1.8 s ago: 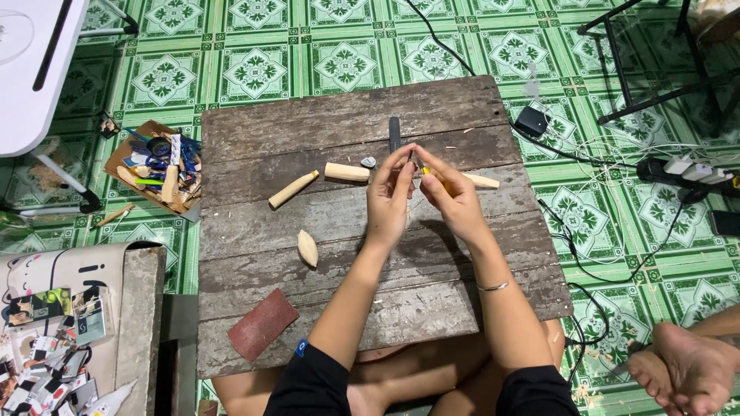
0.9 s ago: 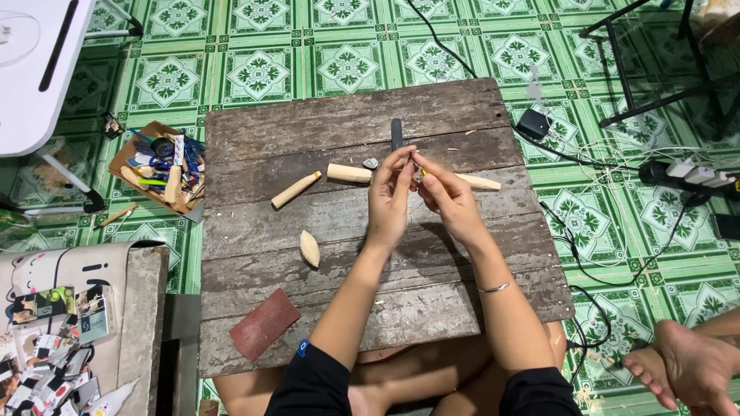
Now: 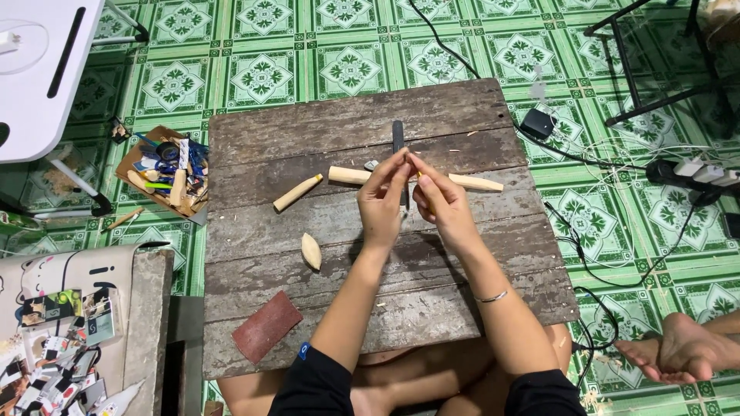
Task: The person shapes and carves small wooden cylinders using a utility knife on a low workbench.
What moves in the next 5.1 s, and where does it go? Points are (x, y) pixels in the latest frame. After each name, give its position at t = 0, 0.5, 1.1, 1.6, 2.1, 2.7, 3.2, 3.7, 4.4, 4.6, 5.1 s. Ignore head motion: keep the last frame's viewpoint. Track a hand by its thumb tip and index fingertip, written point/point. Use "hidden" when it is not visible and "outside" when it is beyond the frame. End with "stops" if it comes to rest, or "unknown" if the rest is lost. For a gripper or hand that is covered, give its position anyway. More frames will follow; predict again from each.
yellow utility knife: (436, 185) (451, 191) (456, 187) stops
thin dark stick: (413, 172) (412, 171) (416, 183) (417, 183) (417, 183) (416, 184) (413, 182) (417, 192) (418, 182) stops
left hand: (404, 170)/(402, 152) (411, 168)/(411, 148) (428, 181)/(430, 157) (427, 178)/(427, 161) (425, 175)/(424, 166) (418, 172)/(423, 164) (420, 171)/(420, 165) (422, 180)/(429, 155) (428, 180)/(429, 160) stops
right hand: (426, 180)/(417, 157) (430, 178)/(426, 155) (433, 184)/(436, 145) (434, 183)/(438, 140) (432, 181)/(439, 139) (433, 181)/(442, 140) (432, 178)/(443, 139) (434, 184)/(440, 147) (437, 185)/(442, 141) stops

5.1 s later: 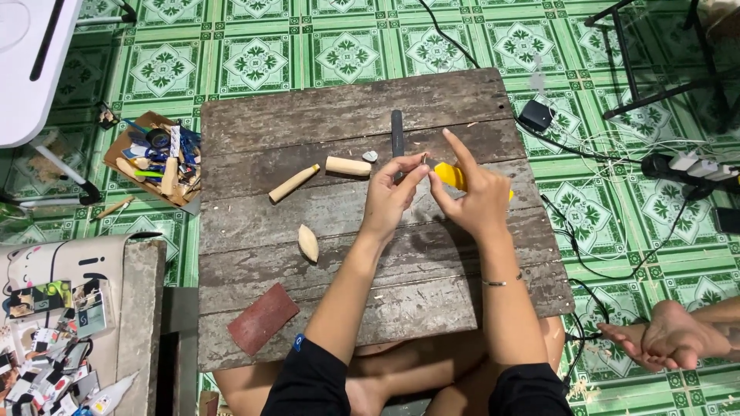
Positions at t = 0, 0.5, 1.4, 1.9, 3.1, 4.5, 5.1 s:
yellow utility knife: (459, 178) (462, 172) (461, 178) (460, 178) (464, 181) (461, 180) (482, 166)
right hand: (433, 173)/(445, 127) (439, 166)/(452, 125) (435, 174)/(443, 132) (434, 174)/(443, 131) (435, 180)/(445, 130) (436, 178)/(453, 125) (462, 155)/(490, 115)

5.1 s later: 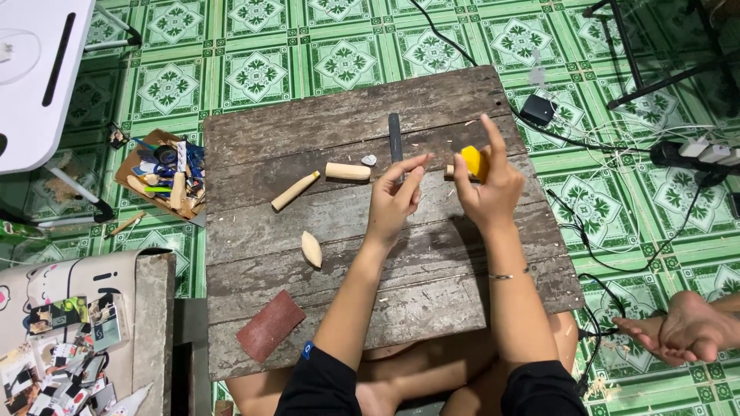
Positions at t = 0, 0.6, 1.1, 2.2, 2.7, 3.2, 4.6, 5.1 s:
yellow utility knife: (478, 164) (459, 174) (448, 192) (441, 198) (440, 199) (441, 198) (426, 196) (429, 195)
thin dark stick: (416, 177) (416, 178) (408, 189) stops
left hand: (420, 167)/(427, 156) (417, 167)/(423, 154) (406, 167)/(416, 151) (411, 171)/(421, 157) (409, 171)/(419, 156) (408, 170)/(420, 157) (406, 167)/(410, 150) (407, 164)/(410, 155)
right hand: (457, 155)/(483, 113) (442, 169)/(446, 148) (455, 164)/(426, 193) (445, 166)/(421, 202) (444, 167)/(420, 201) (445, 168)/(421, 200) (428, 170)/(409, 188) (436, 166)/(417, 183)

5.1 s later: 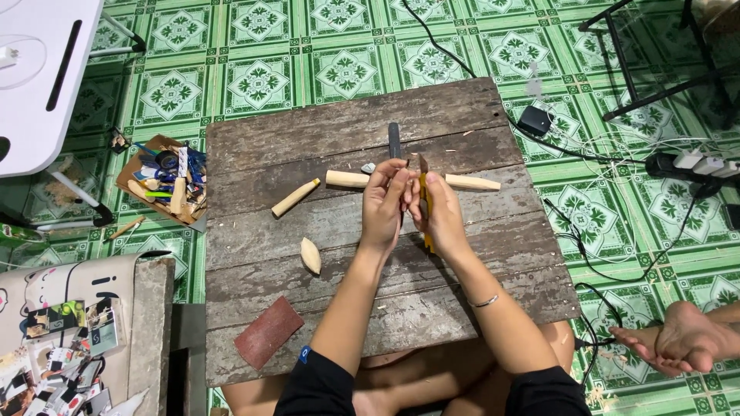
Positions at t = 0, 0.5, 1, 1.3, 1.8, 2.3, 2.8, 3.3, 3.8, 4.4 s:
yellow utility knife: (425, 201) (420, 202) (422, 203) (453, 187) (460, 186) (452, 187) (451, 187) (476, 180) (471, 184) (469, 185)
thin dark stick: (405, 193) (402, 193) (403, 192) (407, 190) (415, 193) (414, 198) (417, 202) (409, 199) (416, 205) (418, 204)
left hand: (404, 171)/(407, 162) (402, 172)/(404, 161) (404, 174)/(407, 161) (409, 175)/(413, 166) (419, 182)/(423, 174) (417, 178)/(423, 171) (415, 178)/(420, 172) (405, 171)/(411, 165) (425, 184)/(429, 181) (427, 185)/(432, 182)
right hand: (433, 173)/(414, 189) (423, 177)/(407, 196) (425, 176)/(407, 193) (435, 172)/(429, 168) (440, 170)/(434, 167) (434, 177)/(430, 178) (431, 179)/(428, 179) (440, 166)/(446, 164) (437, 175)/(441, 168) (440, 178)/(443, 177)

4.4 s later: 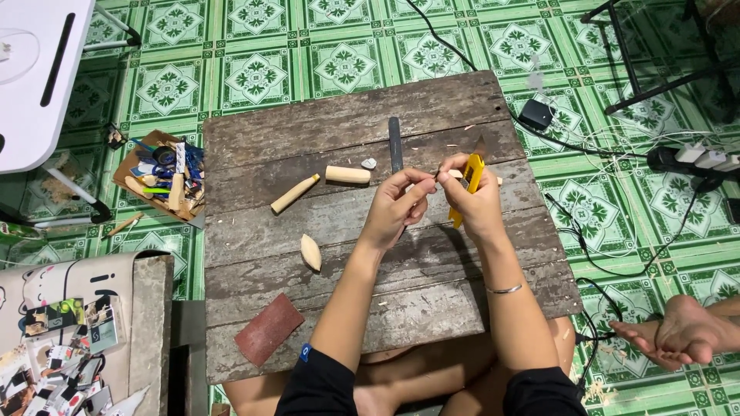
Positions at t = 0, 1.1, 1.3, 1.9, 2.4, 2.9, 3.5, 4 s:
yellow utility knife: (471, 180) (473, 178) (473, 178) (450, 180) (459, 182) (461, 182) (462, 180) (465, 175)
thin dark stick: (419, 200) (428, 197) (427, 197) (419, 197) (423, 187) (426, 184) (430, 183) (431, 178)
left hand: (428, 181)/(433, 178) (433, 182)/(438, 181) (432, 180)/(437, 177) (426, 184)/(431, 160) (438, 186)/(438, 160) (442, 183)/(440, 161) (445, 183)/(438, 171) (445, 181)/(445, 155)
right hand: (441, 173)/(445, 172) (440, 176)/(445, 177) (440, 174)/(446, 174) (453, 159)/(458, 192) (460, 162)/(464, 193) (464, 163)/(467, 193) (473, 161)/(471, 194) (474, 152)/(465, 179)

